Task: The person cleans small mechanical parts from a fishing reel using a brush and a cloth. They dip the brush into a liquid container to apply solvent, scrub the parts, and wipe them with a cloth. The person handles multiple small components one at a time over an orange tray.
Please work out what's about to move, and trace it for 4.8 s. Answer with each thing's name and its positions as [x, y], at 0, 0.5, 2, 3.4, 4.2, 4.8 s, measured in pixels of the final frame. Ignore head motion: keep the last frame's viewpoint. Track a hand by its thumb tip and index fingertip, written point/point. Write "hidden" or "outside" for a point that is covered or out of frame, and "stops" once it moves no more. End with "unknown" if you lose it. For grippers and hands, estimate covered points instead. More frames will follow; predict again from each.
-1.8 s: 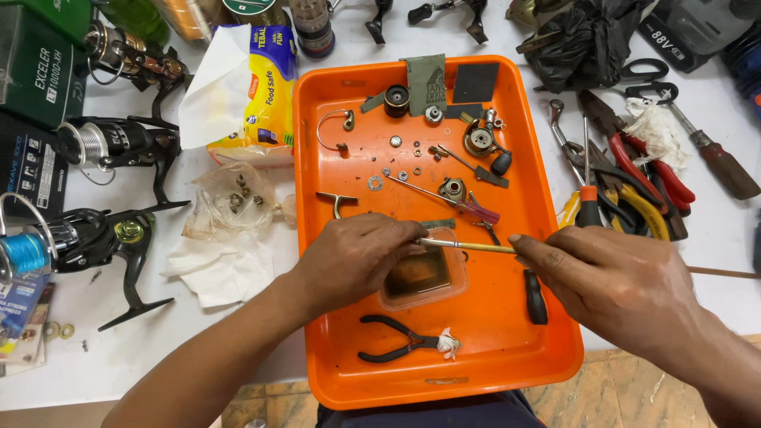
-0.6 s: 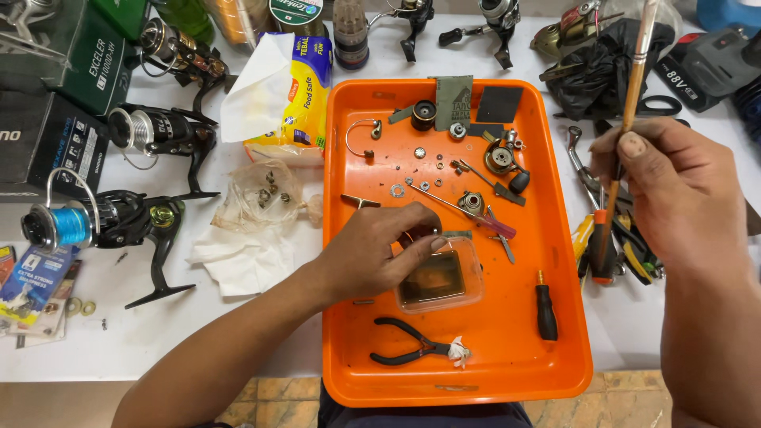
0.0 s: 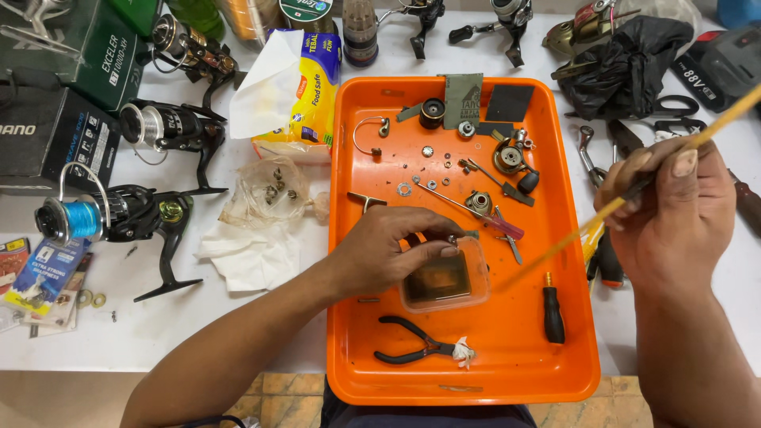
thin wooden-handled paintbrush: [648, 182] [627, 183] [612, 204] hidden hidden hidden
black pliers with white tissue wad on the tip: [427, 344] [427, 344] [427, 344] [427, 344] [436, 348] [500, 296]
small cylindrical metal reel part: [453, 240] [445, 230] [443, 230] [438, 222] [441, 241] [460, 277]
left hand: [450, 249]/[457, 236] [446, 239]/[451, 230] [440, 234]/[452, 229] [432, 225]/[430, 227] [431, 246]/[436, 244] [459, 327]/[456, 347]
right hand: [679, 153]/[647, 169] [695, 167]/[668, 167] [607, 207]/[583, 195] [558, 138]/[585, 126] [468, 359]/[475, 351] [518, 298]/[518, 285]

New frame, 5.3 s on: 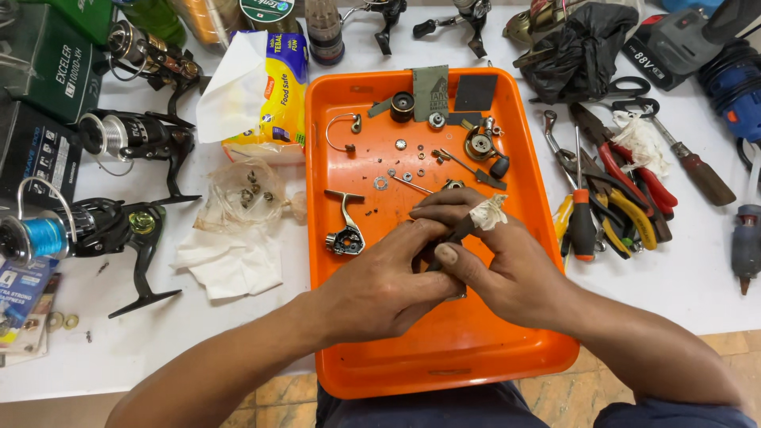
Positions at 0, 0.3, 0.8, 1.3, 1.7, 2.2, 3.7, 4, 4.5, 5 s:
black pliers with white tissue wad on the tip: [454, 238] [466, 224] [479, 245] [476, 242] [477, 243] [469, 247] [477, 271] [469, 272] [476, 266] [470, 258]
small cylindrical metal reel part: [456, 291] [468, 310] [419, 220] [428, 229] [430, 238] [422, 245] hidden hidden hidden hidden
left hand: [455, 280]/[458, 286] [465, 305]/[470, 308] [416, 230]/[396, 237] [429, 237]/[429, 219] [430, 245]/[437, 232] [419, 245]/[429, 242] [439, 274]/[442, 263] [431, 280]/[418, 272] [436, 279]/[424, 270] [432, 260]/[426, 257]
right hand: [440, 248]/[418, 217] [459, 224]/[422, 211] [459, 251]/[468, 256] [463, 249]/[460, 228] [486, 233]/[468, 226] [470, 239]/[458, 231] [467, 279]/[461, 301] [460, 291]/[462, 313] [459, 278]/[435, 282] [460, 258]/[444, 248]

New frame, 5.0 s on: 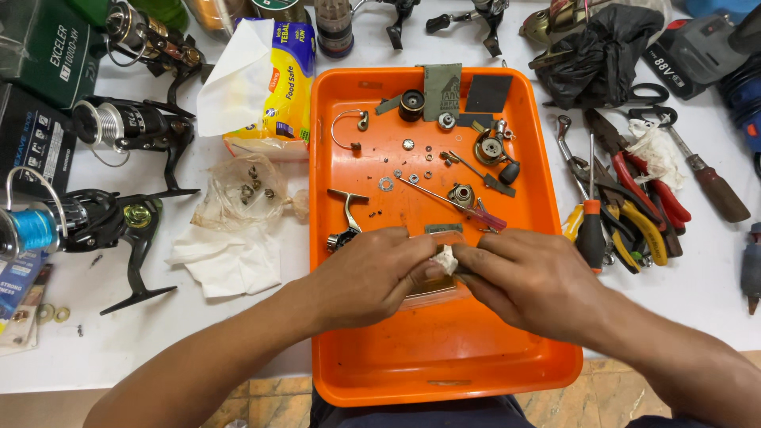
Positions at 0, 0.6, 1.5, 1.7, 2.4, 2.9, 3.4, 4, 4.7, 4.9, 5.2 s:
black pliers with white tissue wad on the tip: [480, 273] [482, 277] [486, 276] [483, 277] [482, 262] [480, 268] [482, 266] [472, 255] [472, 259] [471, 254] [475, 249]
left hand: [438, 271]/[431, 265] [444, 281]/[429, 272] [437, 275]/[423, 261] [431, 277]/[413, 270] [432, 250]/[433, 264] [436, 254]/[431, 263] [448, 257]/[432, 264] [427, 232]/[419, 262] [424, 229]/[418, 265] [420, 225]/[415, 262] [436, 244]/[416, 245]
right hand: [467, 268]/[452, 257] [460, 281]/[436, 273] [469, 285]/[443, 280] [462, 288]/[441, 283] [466, 260]/[444, 240] [459, 265]/[442, 252] [461, 273]/[434, 264] [458, 249]/[434, 226] [451, 251]/[436, 232] [458, 243]/[433, 220] [452, 250]/[432, 236]

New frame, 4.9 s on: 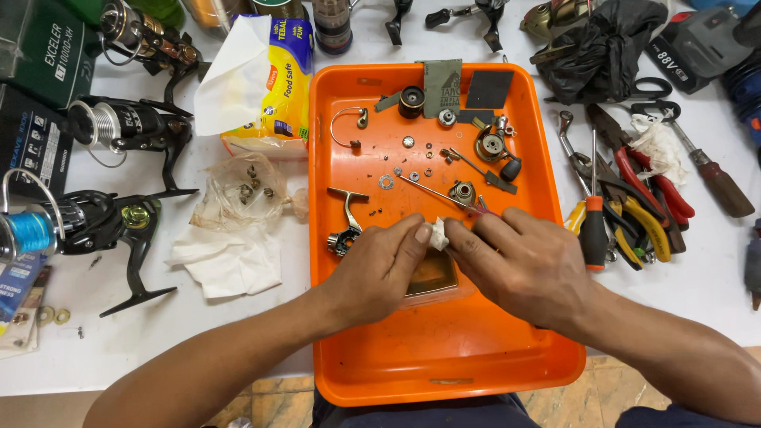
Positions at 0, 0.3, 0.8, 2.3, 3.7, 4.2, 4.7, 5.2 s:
black pliers with white tissue wad on the tip: [474, 254] [478, 249] [491, 267] [488, 267] [498, 281] [492, 283] [489, 279] [484, 272]
small cylindrical metal reel part: hidden hidden [445, 274] hidden [447, 289] [446, 292] [441, 285] [440, 271]
left hand: [423, 225]/[418, 263] [439, 245]/[418, 245] [441, 277]/[442, 266] [440, 269]/[434, 261] [452, 291]/[456, 285] [454, 297]/[447, 296] [449, 293]/[440, 293] [447, 278]/[436, 275]
right hand: [461, 243]/[435, 220] [455, 250]/[435, 236] [469, 279]/[441, 268] [465, 275]/[441, 266] [474, 291]/[440, 293] [473, 295]/[436, 296] [470, 294]/[439, 290] [465, 281]/[436, 271]

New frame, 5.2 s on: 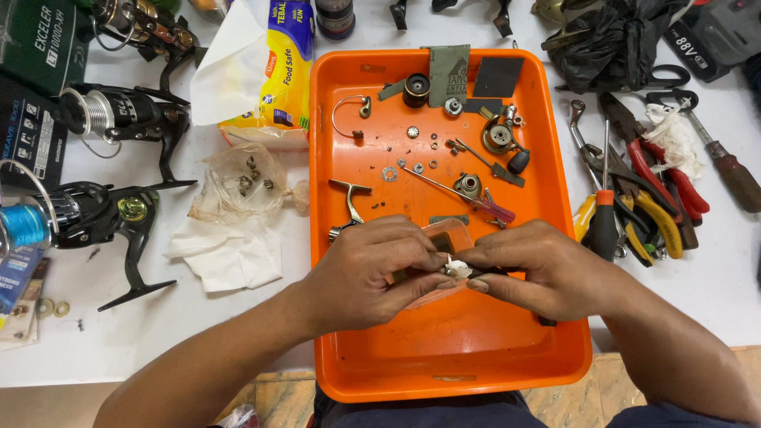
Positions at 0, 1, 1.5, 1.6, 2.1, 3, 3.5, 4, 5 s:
black pliers with white tissue wad on the tip: [492, 271] [486, 254] [488, 293] [488, 299] [479, 322] [469, 326] stops
small cylindrical metal reel part: [446, 269] [437, 239] [421, 238] [422, 242] [422, 245] [444, 246] [456, 264] hidden hidden
left hand: [453, 276]/[441, 273] [439, 245]/[437, 229] [414, 239]/[417, 228] [414, 240]/[417, 231] [414, 243]/[416, 232] [445, 255]/[434, 236] [450, 262]/[440, 233] [421, 226]/[406, 215] [406, 233]/[400, 236]
right hand: [471, 279]/[441, 268] [477, 243]/[461, 229] [479, 299]/[457, 277] [477, 305]/[457, 284] [469, 333]/[490, 324] [456, 324]/[477, 308] [454, 280]/[460, 260] [459, 242]/[455, 228] [424, 273]/[410, 251]

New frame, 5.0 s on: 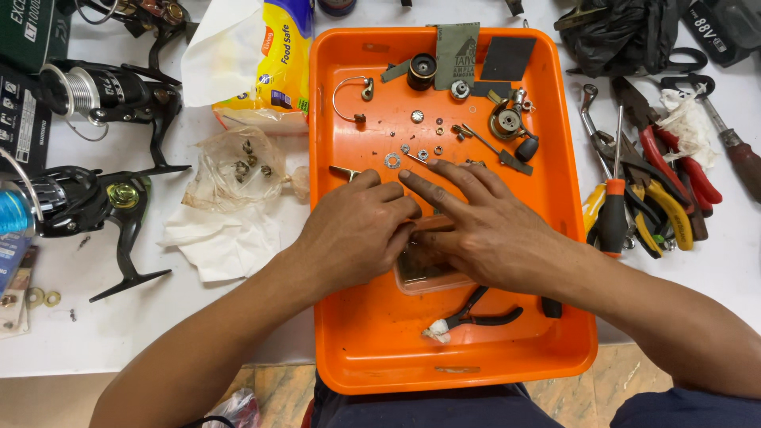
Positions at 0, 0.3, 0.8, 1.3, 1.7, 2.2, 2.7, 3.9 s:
small cylindrical metal reel part: hidden hidden hidden hidden [441, 250] [461, 265] [464, 252] [462, 258]
left hand: [411, 222]/[404, 225] [415, 223]/[407, 222] [409, 219]/[404, 220] [406, 221]/[397, 223] [441, 275]/[444, 234] [473, 279]/[472, 258] [470, 264]/[461, 243] [460, 278]/[457, 246]
right hand: [428, 264]/[414, 241] [453, 247]/[433, 241] [426, 243]/[425, 231] [409, 235]/[427, 239] [458, 255]/[444, 244] [470, 275]/[462, 262] [468, 257]/[461, 240] [475, 267]/[467, 243]

